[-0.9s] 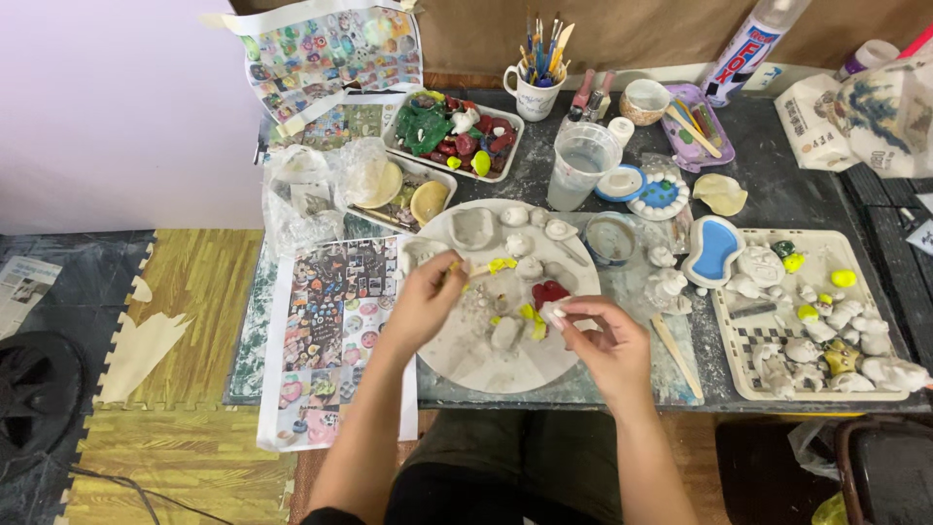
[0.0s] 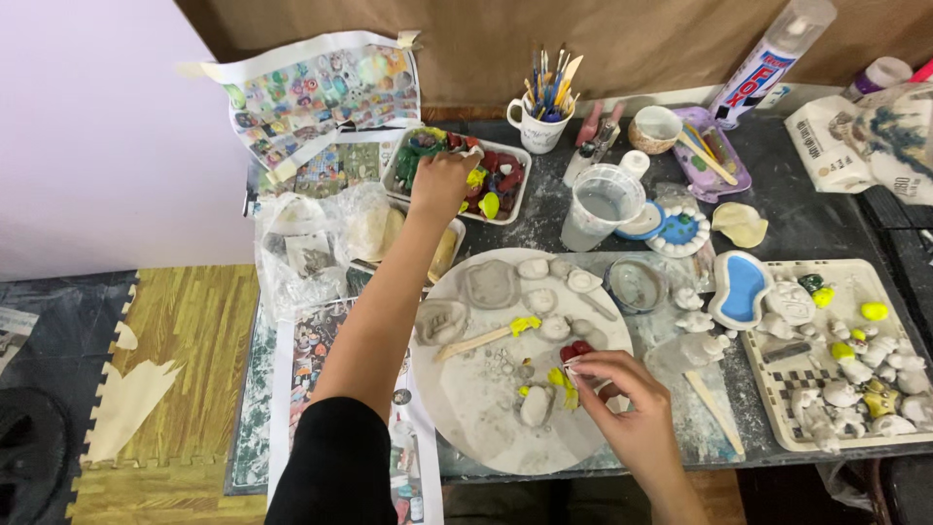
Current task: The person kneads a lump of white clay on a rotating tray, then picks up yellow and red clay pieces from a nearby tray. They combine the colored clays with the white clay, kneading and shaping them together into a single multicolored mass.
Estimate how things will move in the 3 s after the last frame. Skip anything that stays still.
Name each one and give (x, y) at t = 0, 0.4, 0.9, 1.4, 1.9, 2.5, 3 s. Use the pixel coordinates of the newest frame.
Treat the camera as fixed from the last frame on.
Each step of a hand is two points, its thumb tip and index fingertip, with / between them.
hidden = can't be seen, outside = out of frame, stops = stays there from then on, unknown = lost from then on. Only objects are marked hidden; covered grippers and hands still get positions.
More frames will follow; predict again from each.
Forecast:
white clay piece: (573, 370) (578, 371) (593, 385) stops
small yellow clay piece: (525, 324) (525, 324) (525, 324) (525, 324) (525, 324) (519, 365) (524, 369)
yellow clay scrap: (563, 385) (563, 385) (563, 385) (553, 379) (555, 370) (529, 413) (531, 438)
left hand: (462, 181)/(474, 157) (474, 205)/(478, 187) (509, 372)/(521, 332) (515, 345)/(524, 329) (513, 359)/(517, 333) (495, 379)/(510, 366) (522, 403)/(525, 384)
right hand: (579, 381)/(575, 363) (582, 379)/(582, 361) (573, 423)/(571, 396) (582, 421)/(563, 391) (574, 393)/(570, 378) (556, 428)/(545, 416) (557, 461)/(550, 451)

